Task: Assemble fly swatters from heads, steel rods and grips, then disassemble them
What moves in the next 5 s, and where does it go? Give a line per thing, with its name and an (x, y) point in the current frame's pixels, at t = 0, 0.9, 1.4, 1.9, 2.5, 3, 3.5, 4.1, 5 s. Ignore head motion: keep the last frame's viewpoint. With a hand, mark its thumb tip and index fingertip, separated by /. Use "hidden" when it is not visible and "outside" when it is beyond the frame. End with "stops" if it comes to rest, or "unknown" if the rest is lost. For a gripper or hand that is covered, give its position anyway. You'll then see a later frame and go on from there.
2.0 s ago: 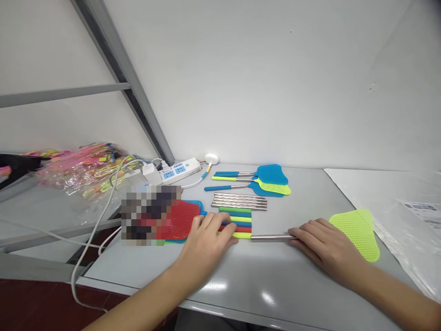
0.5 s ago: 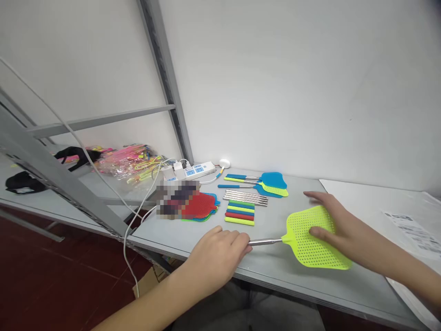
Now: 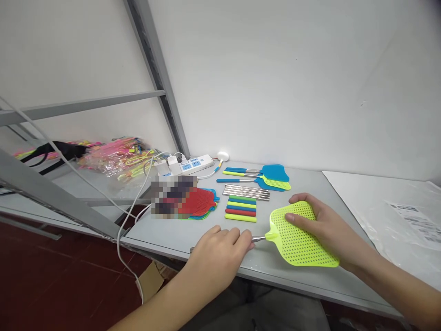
lime green swatter head: (302, 235) (304, 216) (318, 240) (328, 239) (383, 268) outside (334, 239) (185, 211) (187, 214)
steel rod: (231, 245) (223, 248) (219, 245) (233, 243) (257, 257) (282, 244) (256, 272) (187, 268) (179, 256)
left hand: (248, 244)/(246, 244) (256, 237)/(255, 246) (250, 246)/(256, 246) (274, 245)/(270, 242) (298, 265)/(304, 280) (282, 245)/(276, 266) (241, 215)/(250, 248) (182, 225)/(189, 230) (174, 217)/(181, 226)
right hand: (287, 211)/(288, 204) (331, 222)/(317, 223) unknown

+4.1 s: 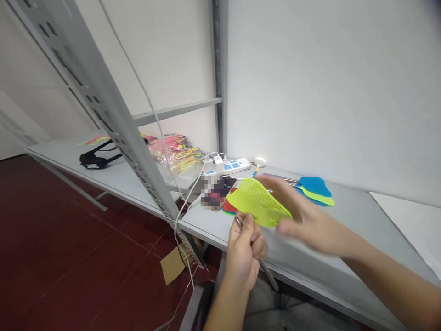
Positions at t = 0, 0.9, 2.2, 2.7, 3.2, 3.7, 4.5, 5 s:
lime green swatter head: (258, 203) (241, 207) (237, 200) (240, 193) stops
steel rod: (256, 252) (236, 242) (228, 241) (248, 222) (320, 178) (290, 183) (285, 187) (284, 188)
left hand: (252, 215)/(250, 221) (230, 207)/(232, 216) (198, 221)/(209, 225) (220, 208)/(232, 212) (290, 188)/(292, 187) (277, 179)/(274, 184) (256, 175)/(259, 181) (264, 181)/(266, 180)
right hand: (270, 210)/(253, 180) (244, 209)/(246, 185) (236, 210)/(238, 194) (261, 230)/(253, 229) (314, 181)/(304, 182) (314, 187)/(313, 192) (308, 194)/(299, 193) (306, 199)/(298, 193)

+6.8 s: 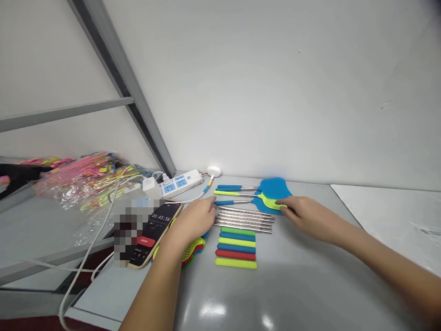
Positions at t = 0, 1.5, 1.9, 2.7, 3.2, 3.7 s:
right hand: (282, 208)/(279, 215) (273, 233)/(272, 218) (274, 236)/(271, 221) (272, 231)/(269, 217) (263, 207)/(259, 209) (244, 202)/(245, 206)

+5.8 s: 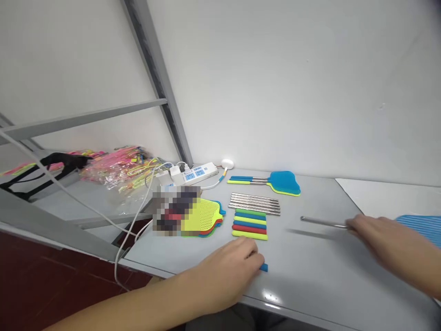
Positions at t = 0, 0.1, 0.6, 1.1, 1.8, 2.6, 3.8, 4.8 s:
blue swatter head: (422, 228) (399, 234) (382, 234) (375, 233) (380, 236) outside outside (336, 319)
steel rod: (331, 223) (314, 235) (306, 227) (302, 232) (302, 234) (346, 284) (342, 292) (233, 298)
blue grip: (254, 266) (258, 264) (255, 240) (257, 240) (250, 249) (249, 257) (252, 238) (252, 252)
left hand: (252, 272)/(257, 275) (258, 265)/(268, 264) (258, 242)/(254, 240) (258, 242)/(255, 236) (281, 277)/(268, 275) (271, 287)/(268, 269) (264, 260)/(267, 253) (287, 308)/(274, 300)
right hand: (361, 234)/(352, 234) (340, 241)/(331, 241) (325, 233)/(316, 227) (321, 237)/(310, 231) (322, 237)/(312, 232) (387, 327)/(366, 297) (377, 329)/(354, 303) (340, 314)/(321, 304)

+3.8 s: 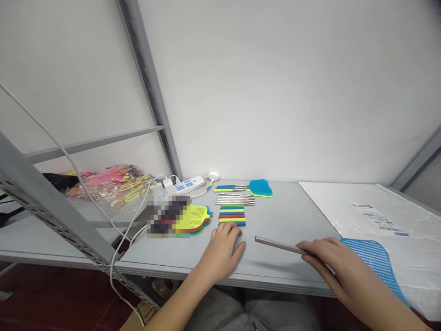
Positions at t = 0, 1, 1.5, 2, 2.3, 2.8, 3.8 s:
blue swatter head: (373, 265) (281, 258) (275, 244) (270, 231) (231, 214) (190, 233) (177, 222)
steel rod: (289, 247) (217, 266) (197, 280) (211, 247) (208, 264) (203, 289) (161, 263)
left hand: (242, 242)/(245, 237) (254, 262)/(247, 263) (235, 272)/(230, 296) (218, 226)/(220, 243) (218, 205)/(227, 209) (178, 237)/(190, 232) (123, 268)/(130, 271)
right hand: (306, 261)/(296, 251) (281, 251)/(276, 256) unknown

